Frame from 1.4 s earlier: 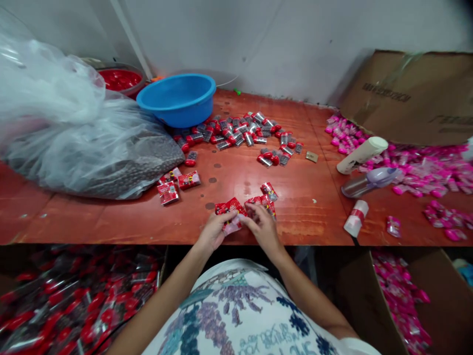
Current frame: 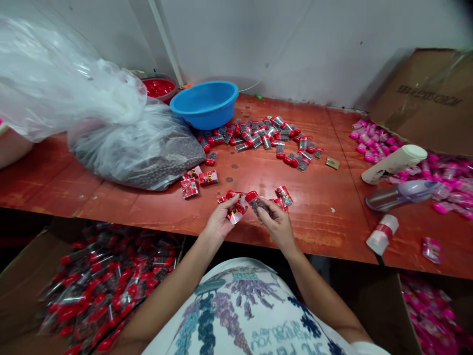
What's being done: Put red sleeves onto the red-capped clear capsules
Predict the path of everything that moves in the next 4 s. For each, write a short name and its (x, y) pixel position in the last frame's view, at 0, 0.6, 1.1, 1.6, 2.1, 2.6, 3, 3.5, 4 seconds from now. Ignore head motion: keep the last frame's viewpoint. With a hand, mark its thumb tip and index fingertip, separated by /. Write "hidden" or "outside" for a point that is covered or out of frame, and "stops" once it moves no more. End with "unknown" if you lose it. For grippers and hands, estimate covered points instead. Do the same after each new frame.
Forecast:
red-capped clear capsule: (256, 202) (250, 211) (247, 209) (250, 212) (250, 209) (251, 209) (255, 208) stops
red printed sleeve: (241, 203) (239, 197) (240, 197) (243, 200) (243, 200) (245, 200) (250, 198) stops
left hand: (239, 197)/(235, 195) (242, 199)/(237, 197) (249, 208)/(243, 194) (251, 212)/(245, 191) (252, 211)/(247, 207) (254, 214)/(249, 209) (254, 213)/(249, 205) (253, 212)/(245, 203) (253, 213)/(246, 208)
right hand: (259, 210)/(255, 199) (254, 217)/(248, 207) (256, 218)/(252, 208) (259, 220)/(255, 210) (256, 222)/(254, 212) (259, 219)/(256, 212) (264, 218)/(259, 212) (261, 221)/(261, 214) (264, 220)/(263, 214)

